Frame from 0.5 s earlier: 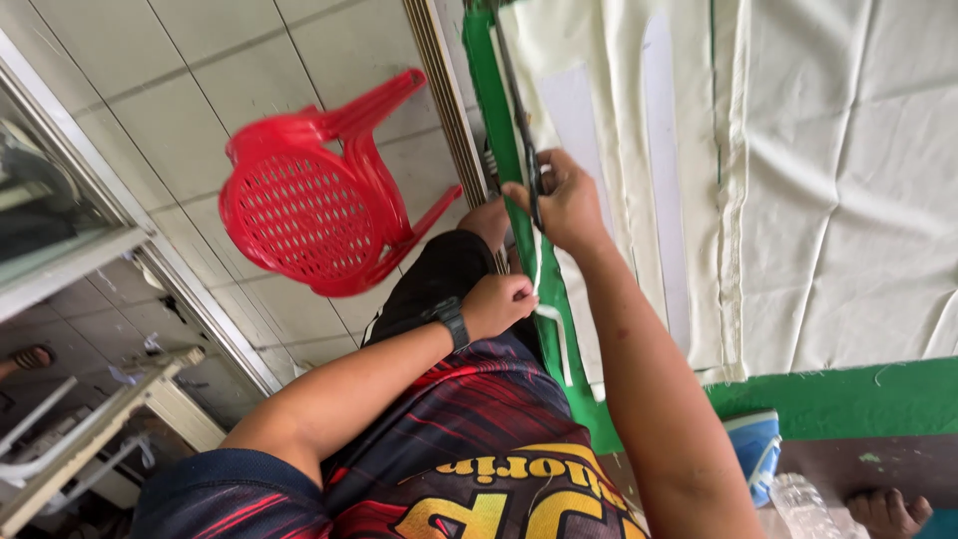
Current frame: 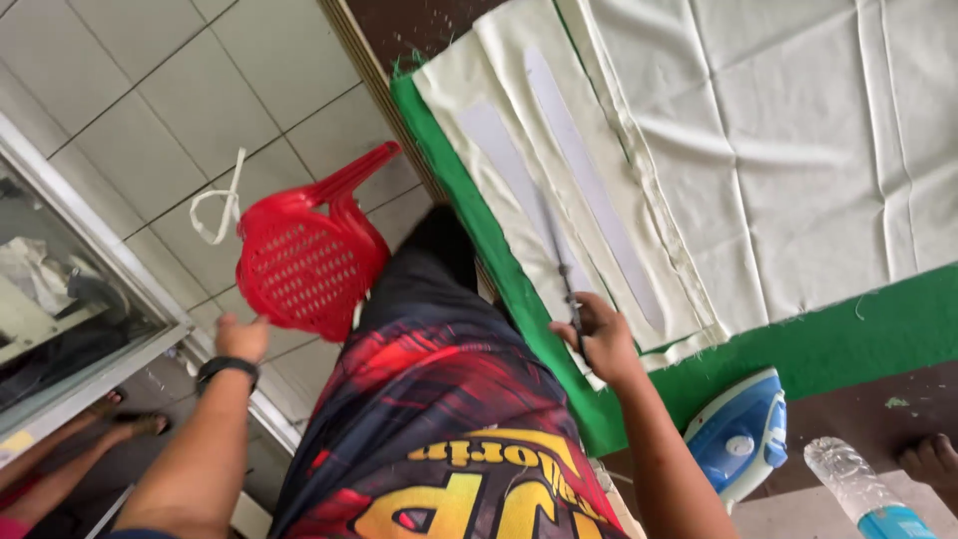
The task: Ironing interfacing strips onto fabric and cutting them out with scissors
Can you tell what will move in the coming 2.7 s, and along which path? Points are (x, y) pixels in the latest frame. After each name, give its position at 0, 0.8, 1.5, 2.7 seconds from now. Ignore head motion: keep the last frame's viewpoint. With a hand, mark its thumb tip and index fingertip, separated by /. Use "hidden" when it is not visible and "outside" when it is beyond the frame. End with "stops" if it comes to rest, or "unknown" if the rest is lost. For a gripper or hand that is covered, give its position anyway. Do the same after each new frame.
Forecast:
black-handled scissors: (566, 277) (585, 244) (560, 250) (369, 223)
left hand: (268, 316)/(240, 317) (391, 100)/(378, 89) (493, 121)/(484, 115) (412, 119)/(426, 109)
right hand: (552, 331)/(568, 306) (542, 262)/(567, 258) (503, 271)/(533, 268) (333, 234)/(345, 242)

